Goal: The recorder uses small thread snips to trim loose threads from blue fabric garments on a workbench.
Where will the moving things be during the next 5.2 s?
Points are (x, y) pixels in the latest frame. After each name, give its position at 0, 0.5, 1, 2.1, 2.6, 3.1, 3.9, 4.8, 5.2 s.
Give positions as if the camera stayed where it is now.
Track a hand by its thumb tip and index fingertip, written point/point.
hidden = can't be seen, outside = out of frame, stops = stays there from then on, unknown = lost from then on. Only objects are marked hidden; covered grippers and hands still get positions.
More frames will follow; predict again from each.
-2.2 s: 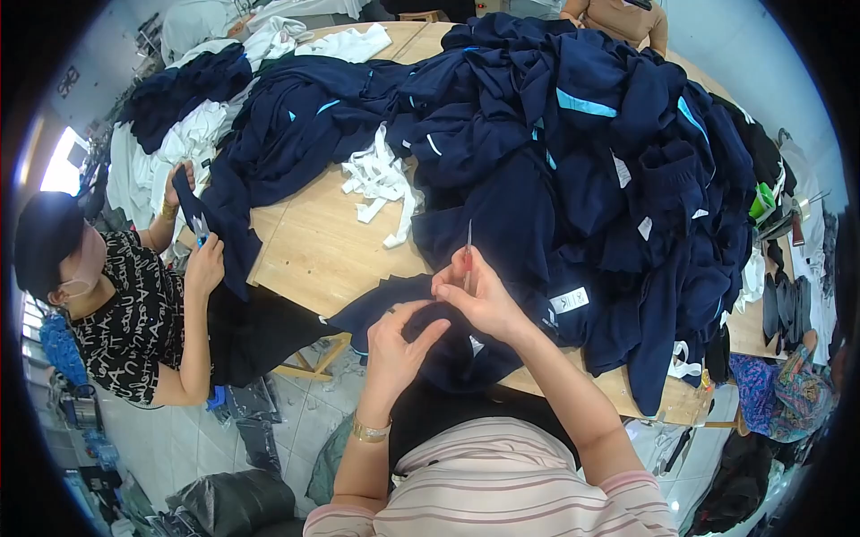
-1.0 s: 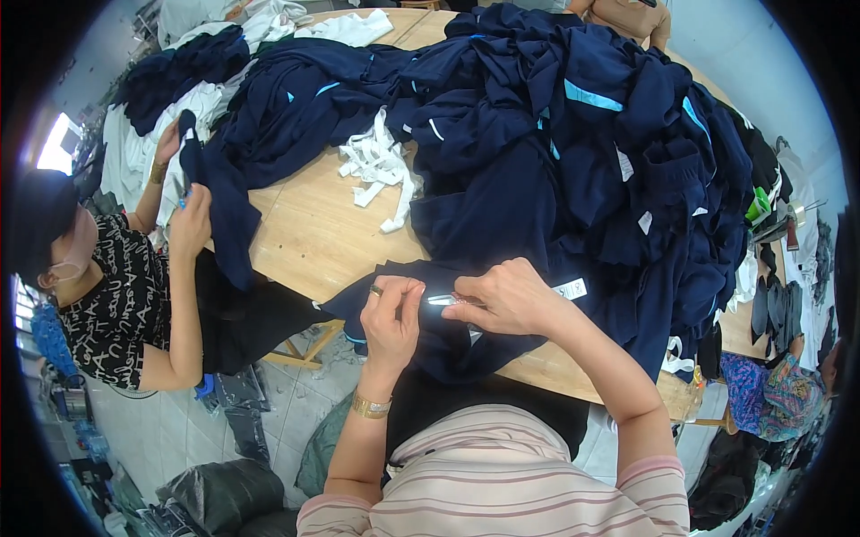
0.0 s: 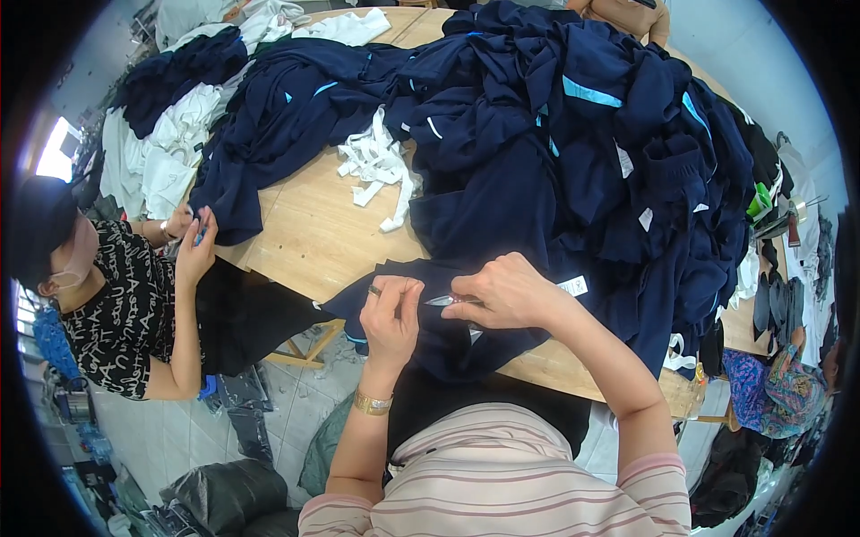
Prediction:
red-handled thread snips: (451, 301) (548, 266) (531, 351) (565, 288) (512, 284) (508, 290) (508, 280) (502, 297) (522, 276)
navy garment with white label: (427, 324) (426, 316) (439, 316) (432, 288) (429, 290) (419, 295) (421, 299) (431, 292) (433, 293)
left hand: (416, 284)/(413, 286) (354, 323)/(374, 347) (440, 364)/(450, 375) (429, 290)/(457, 286) (446, 311)/(455, 289) (430, 306)/(447, 289) (464, 347)/(461, 340) (459, 321)/(451, 307) (464, 324)/(454, 313)
right hand: (446, 313)/(477, 301) (518, 281)/(539, 278) (504, 363)/(521, 352) (526, 285)/(543, 296) (468, 301)/(493, 287) (464, 314)/(497, 306) (482, 299)/(497, 289) (477, 323)/(495, 301) (490, 300)/(504, 291)

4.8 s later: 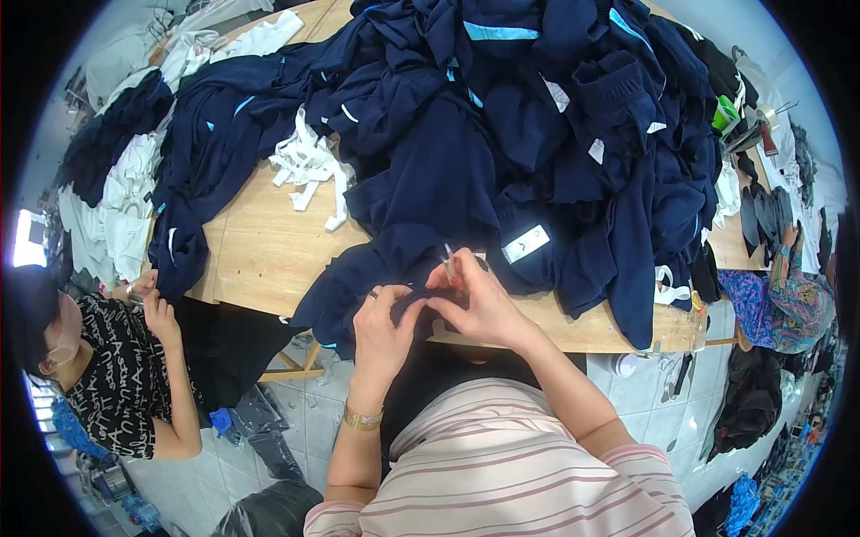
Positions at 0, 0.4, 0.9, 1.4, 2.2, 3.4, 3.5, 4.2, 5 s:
red-handled thread snips: (453, 268) (470, 242) (452, 250) (435, 279) (453, 250) (493, 235) (486, 235) (448, 295) (443, 283)
left hand: (417, 303)/(405, 291) (423, 305)/(411, 296) (419, 300)/(413, 296) (412, 293)/(413, 297) (407, 282)/(408, 297) (404, 283)/(409, 289) (404, 284)/(409, 290) (394, 278)/(403, 294) (417, 298)/(413, 295)
right hand: (434, 302)/(447, 275) (442, 274)/(455, 262) (430, 279)/(443, 261) (428, 294)/(440, 271) (446, 271)/(454, 251) (460, 255)/(474, 258) (460, 255)/(471, 263) (437, 306)/(464, 300) (437, 294)/(446, 275)

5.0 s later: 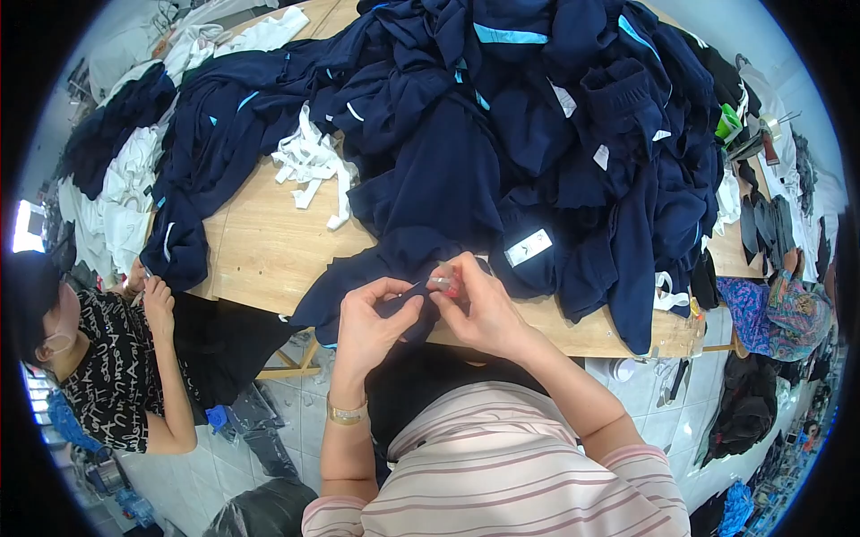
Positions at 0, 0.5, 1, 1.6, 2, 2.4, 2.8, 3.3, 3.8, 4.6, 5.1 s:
red-handled thread snips: (446, 285) (444, 272) (465, 244) (463, 264) (468, 264) (468, 253) (466, 269) (447, 308) (445, 309) (444, 302) (436, 291)
left hand: (419, 299)/(415, 296) (422, 306)/(409, 292) (413, 309)/(402, 290) (413, 301)/(400, 296) (417, 312)/(407, 299) (418, 312)/(406, 296) (412, 317)/(405, 302) (413, 322)/(410, 306) stops
right hand: (439, 296)/(449, 277) (438, 292)/(449, 272) (443, 292)/(458, 267) (437, 309)/(455, 282) (436, 311)/(458, 283) (432, 291)/(457, 276) (459, 287)/(477, 283) (445, 326)/(473, 307) (444, 329)/(472, 305) (441, 319)/(470, 300) (419, 314)/(417, 302)

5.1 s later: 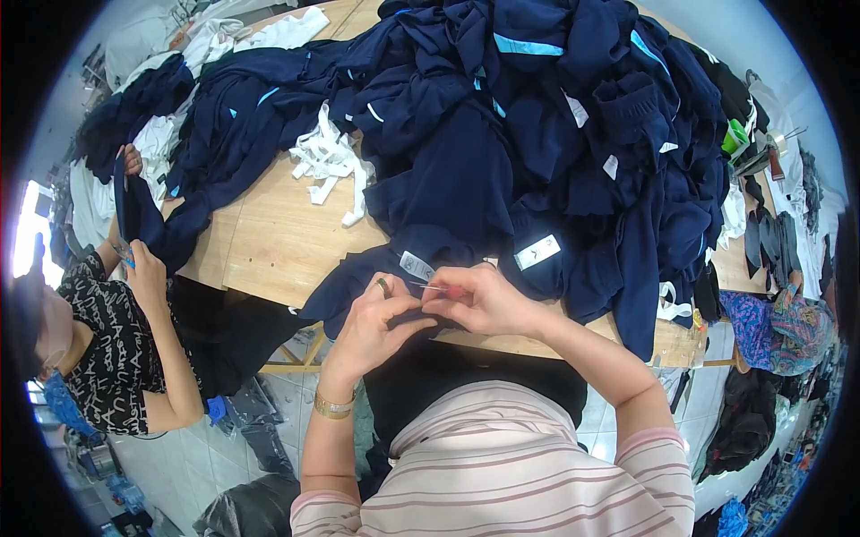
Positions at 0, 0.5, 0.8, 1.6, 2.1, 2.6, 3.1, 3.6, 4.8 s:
red-handled thread snips: (447, 290) (459, 279) (464, 287) (447, 308) (470, 260) (474, 263) (445, 297) (449, 282) (496, 232)
left hand: (426, 324)/(420, 306) (421, 318)/(411, 304) (417, 318)/(411, 303) (417, 321)/(415, 305) (415, 318)/(415, 302) (411, 314)/(406, 297) (416, 318)/(409, 299) (417, 318)/(412, 299) (393, 277)/(400, 284)
right hand: (430, 311)/(429, 300) (440, 305)/(440, 300) (455, 300)/(471, 291) (441, 329)/(466, 304) (453, 285)/(464, 274) (445, 283)/(450, 283) (440, 313)/(466, 300) (443, 293)/(462, 283) (463, 252)/(466, 252)

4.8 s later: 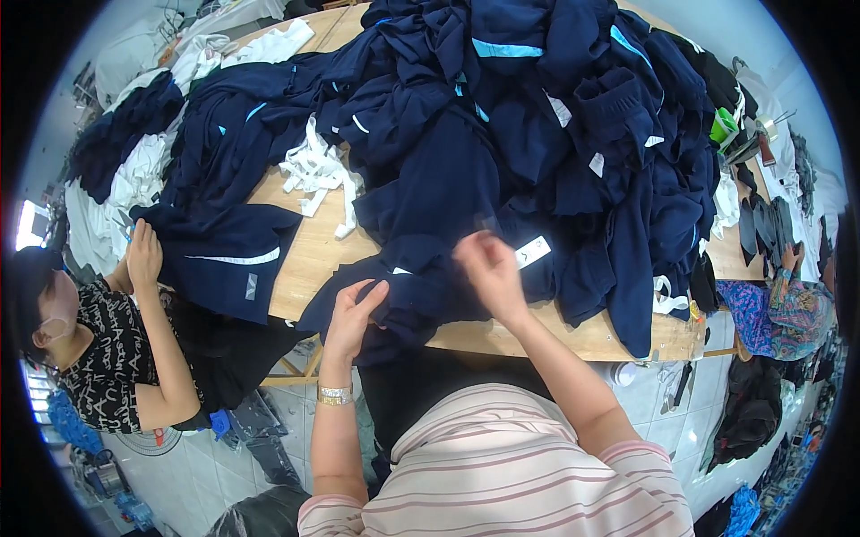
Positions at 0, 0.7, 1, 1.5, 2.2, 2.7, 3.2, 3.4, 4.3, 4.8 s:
red-handled thread snips: (484, 234) (434, 265) (449, 246) (472, 238) (467, 267) (470, 267) (480, 253) (471, 260) (523, 264) (529, 243)
left hand: (385, 282)/(392, 290) (381, 280)/(380, 278) (405, 281)/(403, 258) (440, 266)/(441, 259) (436, 255)/(433, 253) (437, 252)/(434, 250) (418, 243)/(419, 245) (405, 274)/(412, 275) (411, 269)/(416, 271) (405, 266)/(424, 259)
right hand: (452, 255)/(455, 255) (421, 280)/(425, 275) (429, 259)/(432, 268) (457, 241)/(464, 249) (456, 277)/(480, 271) (460, 276)/(485, 270) (464, 267)/(487, 262) (453, 285)/(473, 267) (495, 249)/(522, 246) (474, 264)/(504, 257)

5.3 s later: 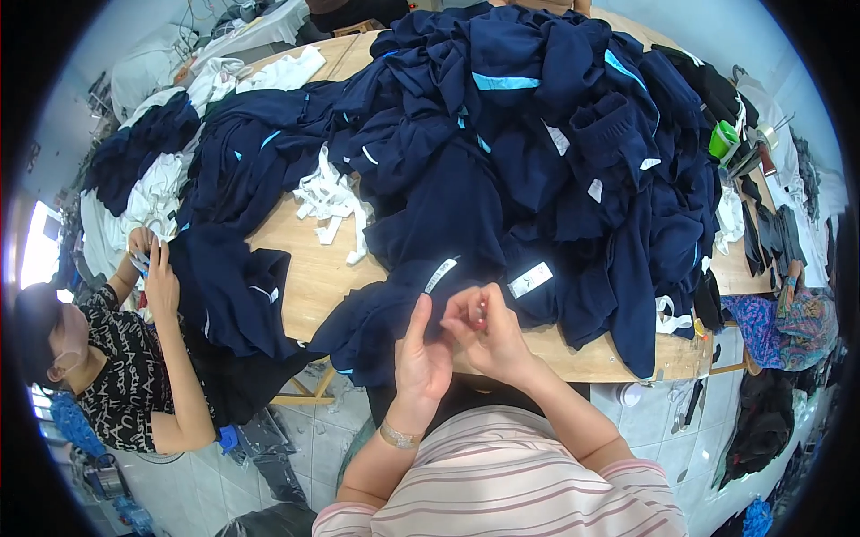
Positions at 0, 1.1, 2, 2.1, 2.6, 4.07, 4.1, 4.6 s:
red-handled thread snips: (481, 313) (458, 310) (455, 311) (456, 311) (458, 333) (485, 294) (475, 297) (481, 289)
left hand: (414, 300)/(438, 299) (407, 297)/(428, 296) (398, 292)/(427, 291) (398, 293)/(427, 292) (400, 294)/(428, 300) (397, 308)/(412, 294) (398, 309)/(413, 295) (395, 302)/(416, 287)
right hand: (447, 324)/(473, 316) (447, 324)/(474, 310) (449, 324)/(472, 311) (450, 323)/(471, 311) (446, 323)/(445, 307) (452, 293)/(446, 289) (443, 303)/(440, 294) (456, 289)/(449, 284)

